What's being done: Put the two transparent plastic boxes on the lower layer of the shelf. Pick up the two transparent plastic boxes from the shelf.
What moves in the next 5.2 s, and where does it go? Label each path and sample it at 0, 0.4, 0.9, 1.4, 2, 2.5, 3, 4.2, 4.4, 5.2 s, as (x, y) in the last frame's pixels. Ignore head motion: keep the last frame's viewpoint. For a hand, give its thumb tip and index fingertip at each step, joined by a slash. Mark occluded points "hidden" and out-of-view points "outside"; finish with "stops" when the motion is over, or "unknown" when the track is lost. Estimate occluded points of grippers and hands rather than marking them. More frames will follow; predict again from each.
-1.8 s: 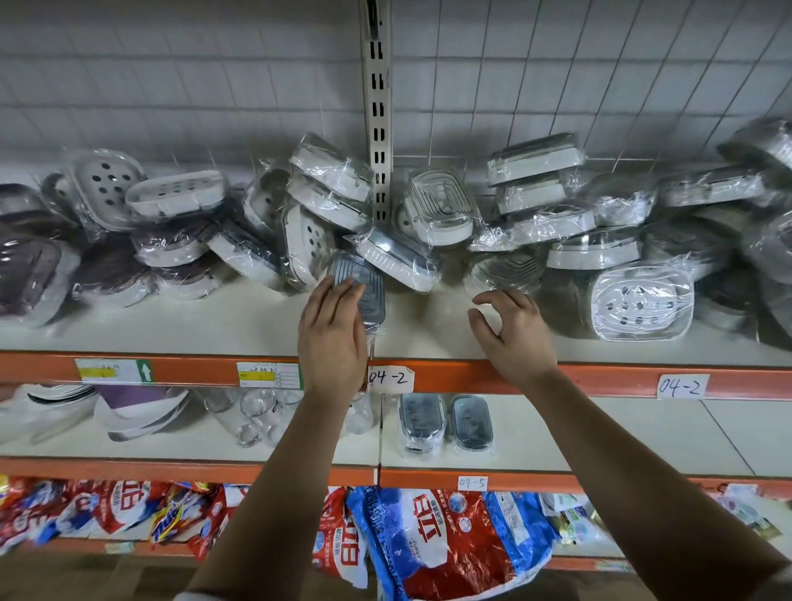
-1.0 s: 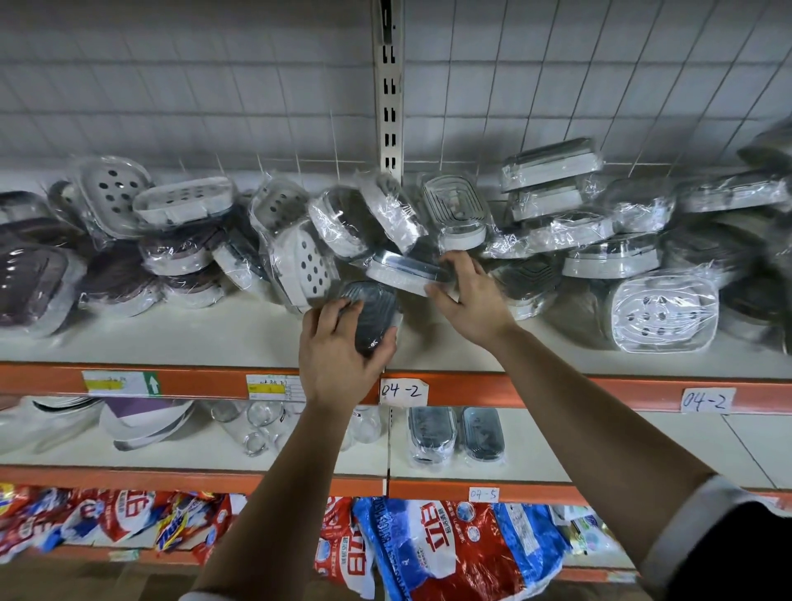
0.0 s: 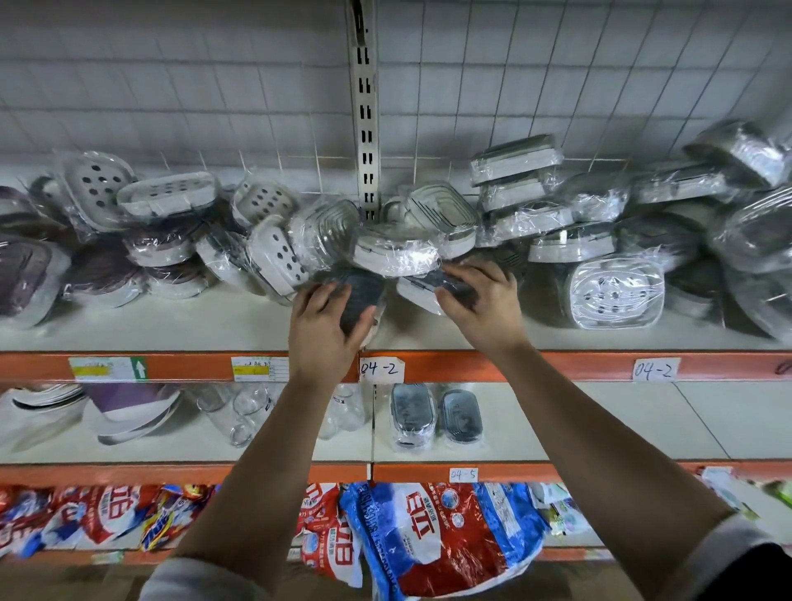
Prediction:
blue-lidded plastic soap box: (354, 301) (352, 307) (346, 323) (404, 370) (548, 495) (479, 486) (413, 428) (454, 416) (467, 410) (464, 406)
blue-lidded plastic soap box: (436, 290) (440, 299) (455, 297) (523, 342) (696, 466) (590, 473) (481, 399) (459, 363) stops
left hand: (367, 305)/(340, 291) (372, 315)/(339, 292) (360, 326)/(332, 310) (423, 385)/(385, 358) (589, 524)/(532, 480) (505, 503)/(461, 475) (429, 439)/(399, 420) (467, 438)/(445, 411) (480, 429)/(458, 405) (500, 470)/(475, 448)
right hand: (439, 289)/(443, 272) (442, 301)/(443, 283) (459, 300)/(453, 285) (537, 357)/(526, 332) (716, 502)/(697, 460) (596, 486)/(591, 466) (482, 405)/(486, 395) (508, 436)/(505, 420) (517, 453)/(515, 443) (552, 476)/(544, 456)

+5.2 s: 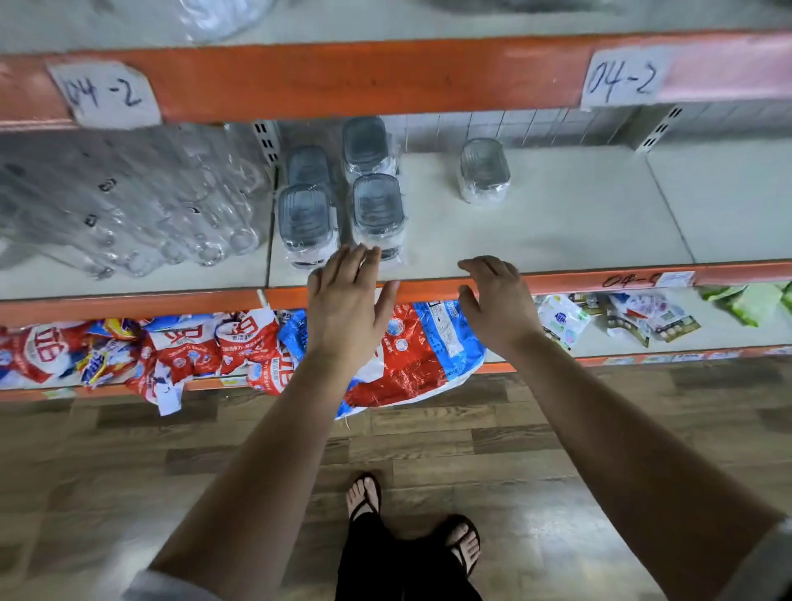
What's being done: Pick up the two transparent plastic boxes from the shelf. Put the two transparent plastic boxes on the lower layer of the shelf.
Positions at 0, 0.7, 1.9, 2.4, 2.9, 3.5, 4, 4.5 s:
clear-lidded plastic soap box: outside outside outside outside outside outside outside (343, 120)
clear-lidded plastic soap box: outside outside outside outside outside outside outside (581, 189)
left hand: (390, 280)/(368, 259) (164, 167)/(160, 139) outside outside outside outside outside (378, 165)/(299, 100)
right hand: (468, 287)/(463, 266) (331, 61)/(342, 60) outside outside outside outside (262, 18)/outside (568, 252)/(583, 197)

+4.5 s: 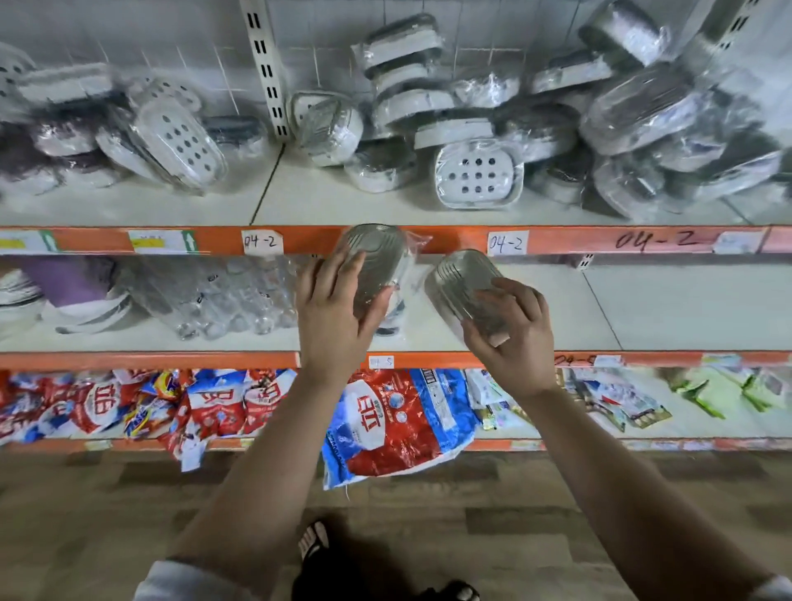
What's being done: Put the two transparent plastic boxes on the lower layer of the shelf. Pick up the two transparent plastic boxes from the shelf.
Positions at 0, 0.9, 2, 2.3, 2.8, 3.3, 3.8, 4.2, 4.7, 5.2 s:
clear-lidded plastic soap box: (372, 264) (446, 333) (467, 328) (468, 315) stops
clear-lidded plastic soap box: (468, 292) (511, 333) (503, 274) stops
clear-lidded plastic soap box: (329, 131) (329, 131) (329, 131) (329, 131) (329, 131) (329, 131) (329, 131) (329, 131) (324, 132) (309, 154)
left hand: (384, 281)/(355, 255) (457, 340)/(433, 322) (483, 336)/(460, 325) (489, 320)/(464, 311) (492, 332)/(473, 324) (487, 319)/(466, 310) (398, 239)/(379, 232) (280, 177)/(273, 176) (258, 175)/(257, 172) (247, 174)/(252, 174)
right hand: (467, 319)/(479, 296) (505, 339)/(515, 337) (505, 283)/(501, 277) (523, 321)/(521, 314) (529, 329)/(526, 323) (541, 300)/(530, 298) (472, 212)/(463, 213) (362, 170)/(364, 165) (320, 149)/(325, 130) (289, 162)/(311, 150)

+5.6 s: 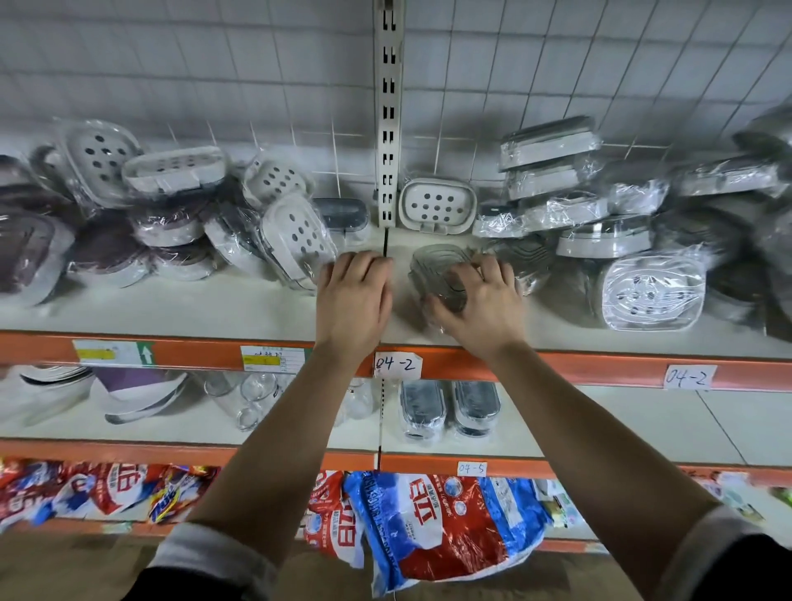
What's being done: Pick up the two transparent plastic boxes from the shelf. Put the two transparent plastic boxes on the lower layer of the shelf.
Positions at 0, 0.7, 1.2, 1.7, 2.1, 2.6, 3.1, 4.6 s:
clear-lidded plastic soap box: (441, 280) (441, 283) (442, 285) (444, 282) (452, 282) (556, 354) (707, 477) (614, 411)
clear-lidded plastic soap box: (298, 240) (331, 252) (343, 264) (337, 285) (359, 282) (478, 349) (669, 496) (608, 384)
left hand: (382, 277)/(384, 265) (322, 214)/(312, 210) (344, 252)/(326, 220) (363, 307)/(338, 298) (379, 304)/(348, 278) (484, 360)/(444, 331) (638, 497)/(574, 454) (591, 385)/(559, 365)
right hand: (430, 295)/(457, 274) (436, 292)/(455, 272) (437, 290)/(456, 270) (433, 293)/(455, 270) (449, 293)/(464, 268) (568, 392)/(566, 347) (747, 515)/(718, 463) (639, 427)/(632, 415)

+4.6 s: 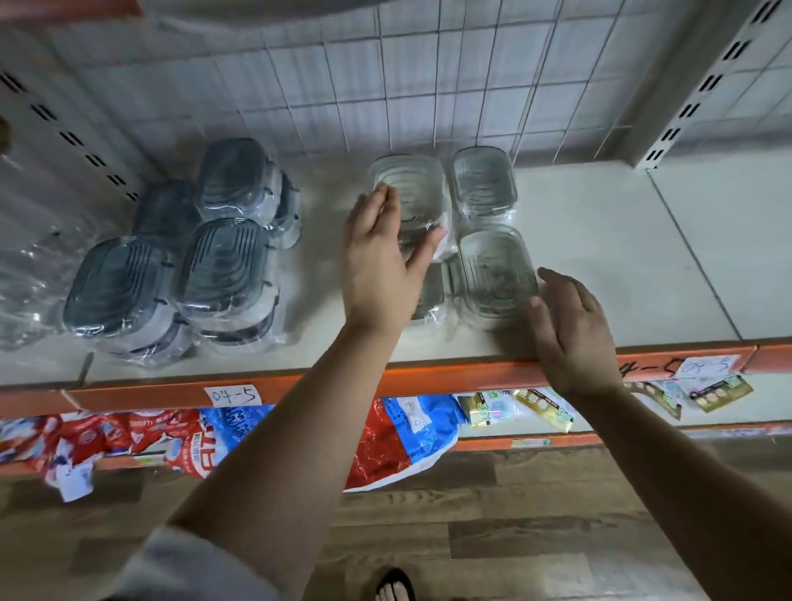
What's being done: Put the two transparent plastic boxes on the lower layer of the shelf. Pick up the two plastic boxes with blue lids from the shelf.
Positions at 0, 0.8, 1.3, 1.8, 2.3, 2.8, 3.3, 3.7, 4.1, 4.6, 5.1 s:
clear-lidded plastic soap box: (410, 202) (414, 165) (414, 165) hidden hidden hidden hidden hidden hidden hidden hidden
left hand: (437, 225)/(388, 196) (441, 277)/(427, 253) (299, 376)/(307, 332) unknown
right hand: (534, 296)/(538, 275) (528, 323)/(541, 291) (517, 403)/(512, 338) unknown

